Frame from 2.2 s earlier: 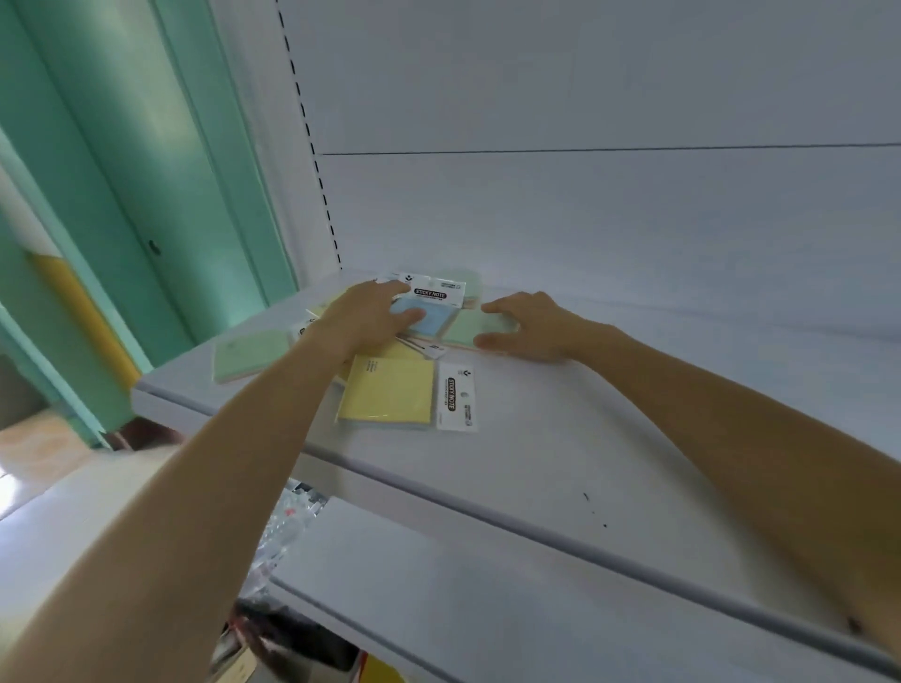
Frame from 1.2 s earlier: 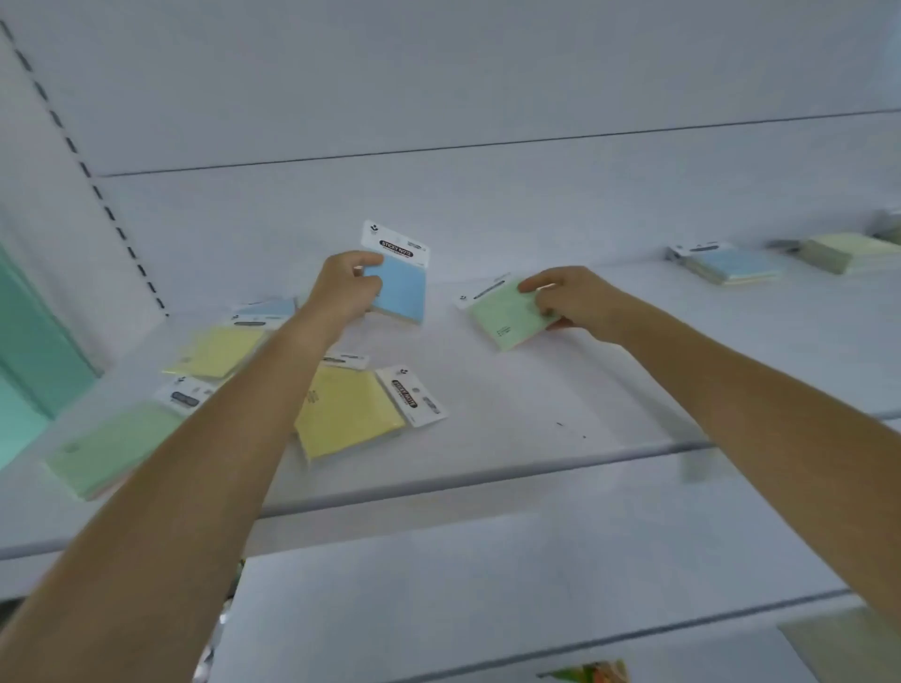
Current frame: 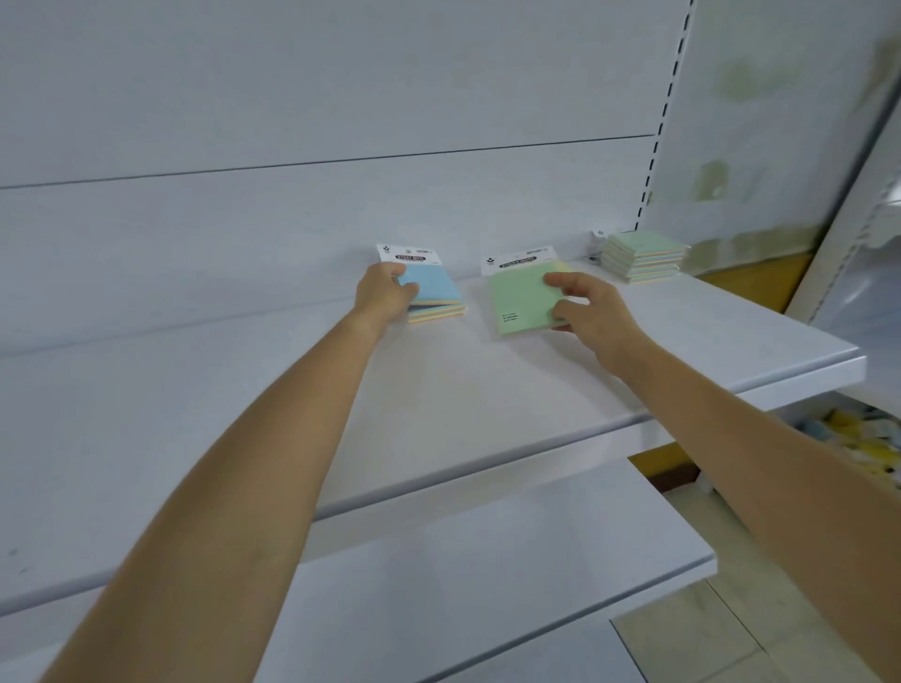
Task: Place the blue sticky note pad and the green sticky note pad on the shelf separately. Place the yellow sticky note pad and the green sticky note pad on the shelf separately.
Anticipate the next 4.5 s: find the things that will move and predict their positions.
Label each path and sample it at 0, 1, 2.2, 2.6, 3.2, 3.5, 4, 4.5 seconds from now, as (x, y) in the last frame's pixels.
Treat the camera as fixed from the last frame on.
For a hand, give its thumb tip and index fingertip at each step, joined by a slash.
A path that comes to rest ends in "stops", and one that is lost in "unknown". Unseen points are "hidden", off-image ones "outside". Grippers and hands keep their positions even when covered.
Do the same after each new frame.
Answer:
green sticky note pad: (528, 294) (661, 229) (626, 237) (640, 238) stops
left hand: (416, 287)/(401, 271) (641, 293)/(638, 280) (662, 302)/(647, 290) (583, 300)/(571, 285) (39, 444)/(53, 416) outside outside outside
right hand: (556, 307)/(543, 276) (705, 244)/(692, 219) (668, 223)/(661, 218) (565, 232)/(547, 223) (131, 400)/(110, 368) outside outside outside

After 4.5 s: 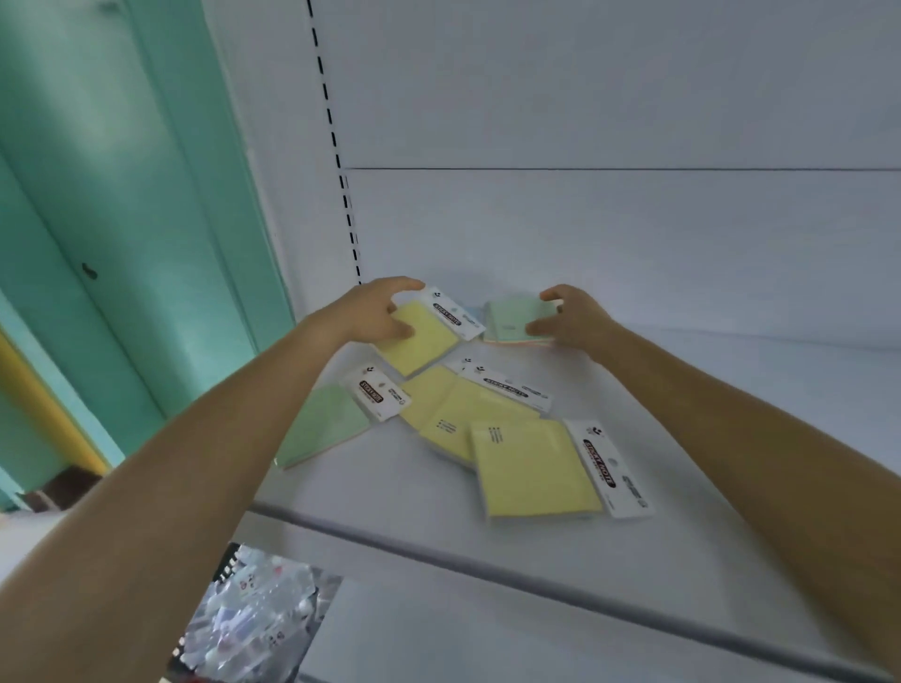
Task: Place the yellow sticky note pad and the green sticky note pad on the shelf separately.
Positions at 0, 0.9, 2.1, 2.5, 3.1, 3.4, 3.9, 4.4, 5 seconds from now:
yellow sticky note pad: (422, 335) (622, 298) outside outside outside stops
green sticky note pad: (517, 318) (797, 360) outside outside outside outside outside stops
left hand: (416, 328)/(423, 281) (598, 293)/(609, 260) outside outside outside outside outside outside (656, 433)/(615, 399)
right hand: (526, 330)/(540, 298) (867, 394)/(847, 334) outside outside outside outside outside outside (747, 410)/(711, 357)

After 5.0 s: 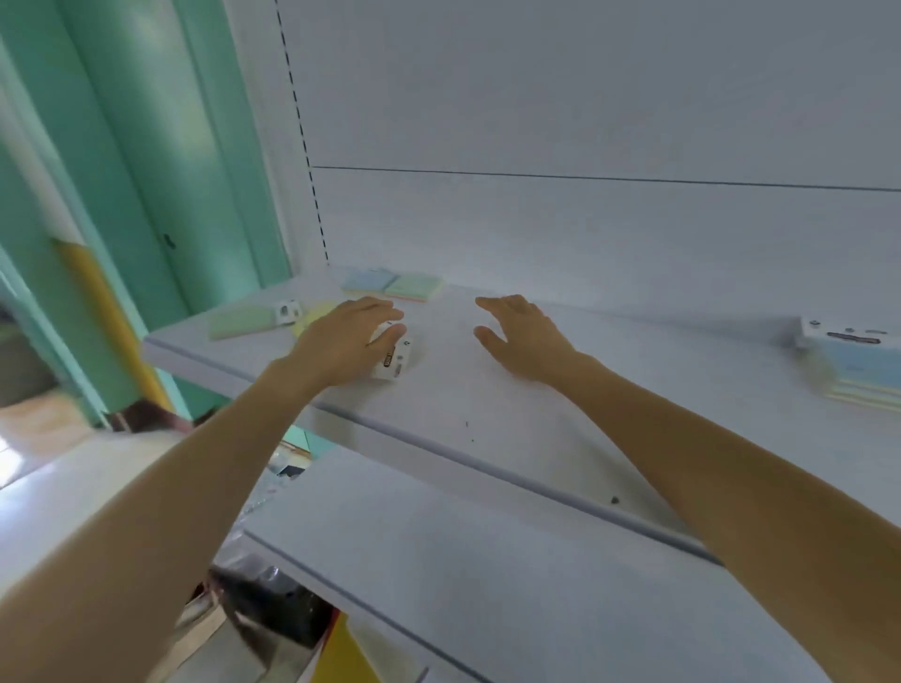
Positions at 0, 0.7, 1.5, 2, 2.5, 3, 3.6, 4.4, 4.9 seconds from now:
blue sticky note pad: (369, 280) (369, 280) (377, 286) (378, 271) (484, 260) (749, 330) (868, 340) (848, 348) (848, 348)
green sticky note pad: (414, 286) (414, 286) (439, 288) (459, 299) (592, 302) outside outside outside outside
left hand: (400, 326)/(401, 314) (353, 278)/(355, 274) (372, 292)/(365, 274) (356, 264)/(373, 248) (457, 248)/(478, 222) (720, 329)/(730, 285) (848, 339)/(841, 305) outside outside
right hand: (478, 327)/(480, 298) (400, 292)/(405, 287) (424, 286)/(429, 273) (457, 293)/(451, 274) (594, 318)/(601, 277) outside outside outside outside

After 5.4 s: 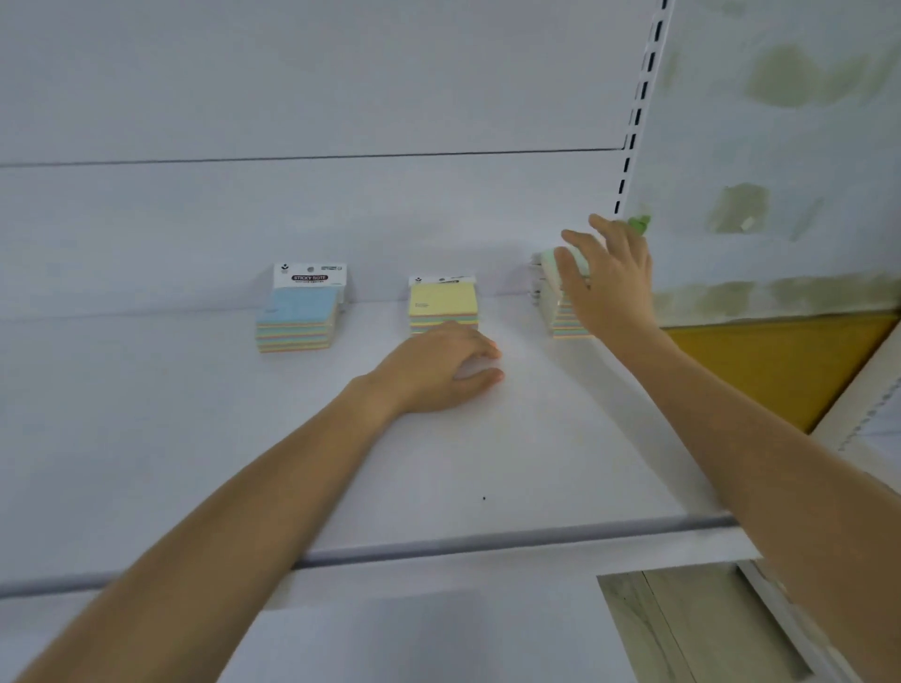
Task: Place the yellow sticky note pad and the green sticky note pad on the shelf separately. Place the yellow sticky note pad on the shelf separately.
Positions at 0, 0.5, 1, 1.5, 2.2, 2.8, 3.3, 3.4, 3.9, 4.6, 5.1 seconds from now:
yellow sticky note pad: outside outside outside outside outside outside outside outside (315, 370) (453, 270) (439, 289)
yellow sticky note pad: outside outside outside outside outside outside outside outside (156, 319) (323, 240) (364, 255)
left hand: (503, 374)/(500, 353) (137, 402)/(164, 368) outside outside outside outside outside outside (129, 334)/(153, 280) (302, 252)/(306, 208) (347, 268)/(339, 228)
right hand: (558, 250)/(564, 238) (175, 324)/(185, 287) outside outside outside outside outside outside (351, 402)/(355, 346) (486, 282)/(481, 251) (465, 288)/(463, 303)

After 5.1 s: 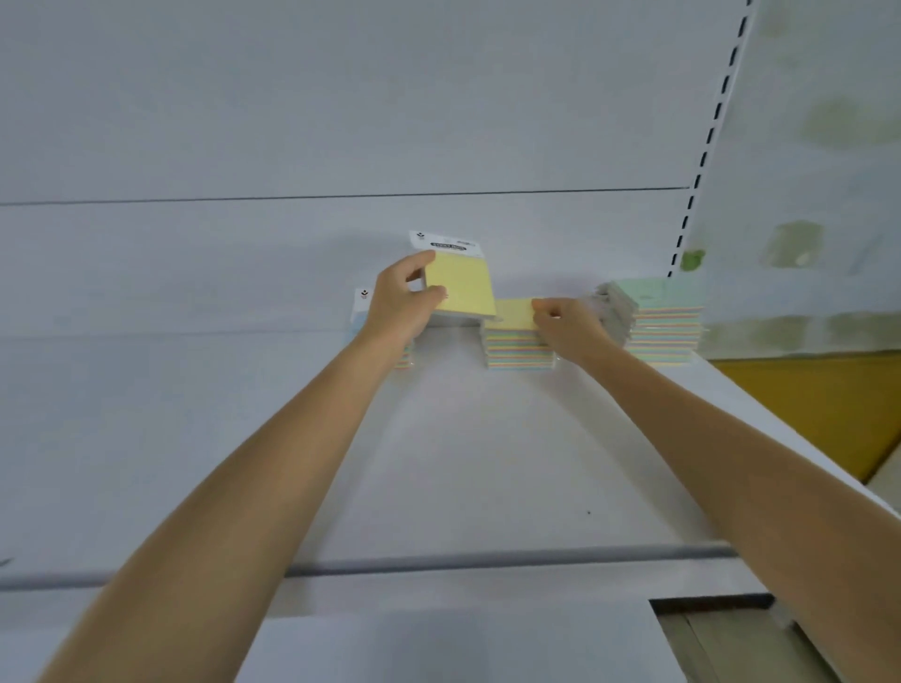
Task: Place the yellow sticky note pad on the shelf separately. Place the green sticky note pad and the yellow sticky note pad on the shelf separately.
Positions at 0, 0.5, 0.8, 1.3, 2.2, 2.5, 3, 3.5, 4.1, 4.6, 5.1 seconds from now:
yellow sticky note pad: (458, 280) (511, 297) (518, 304) stops
yellow sticky note pad: outside outside outside outside outside outside outside outside outside (195, 385) (473, 381)
green sticky note pad: outside outside outside outside outside outside outside outside outside (82, 339) (352, 304)
left hand: (442, 292)/(433, 256) (496, 305)/(490, 283) (499, 303)/(513, 311) (501, 290)/(499, 276) outside outside outside outside outside (80, 350)/(107, 309) (336, 317)/(353, 278)
right hand: (541, 314)/(536, 328) (546, 365)/(564, 355) (537, 371)/(559, 363) (538, 360)/(566, 326) outside outside outside outside outside (224, 410)/(228, 349) (511, 413)/(507, 352)

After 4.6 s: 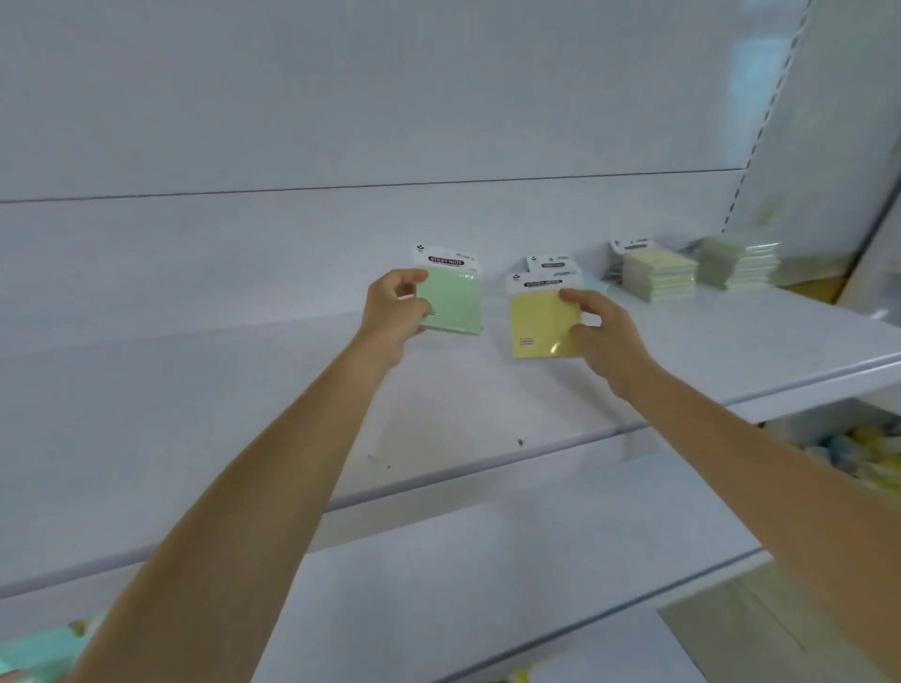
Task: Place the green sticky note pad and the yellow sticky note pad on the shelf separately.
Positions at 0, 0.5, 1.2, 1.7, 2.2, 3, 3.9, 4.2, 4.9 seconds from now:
yellow sticky note pad: (545, 320) (716, 296) (670, 242) (671, 250) stops
green sticky note pad: (449, 294) (620, 254) (614, 218) (660, 210) (762, 215) (773, 230) (762, 230) stops
left hand: (425, 307)/(428, 274) (595, 267)/(593, 238) (594, 228)/(589, 203) (641, 223)/(631, 200) (749, 219)/(724, 207) (774, 243)/(738, 225) (557, 280)/(550, 268) (571, 294)/(559, 281) (575, 304)/(557, 281)
right hand: (582, 332)/(559, 291) (743, 313)/(725, 276) (696, 235)/(677, 226) (692, 248)/(687, 241) (735, 310)/(721, 300) (735, 309)/(719, 299) (610, 298)/(596, 274) (606, 290)/(593, 277) (607, 301)/(590, 280)

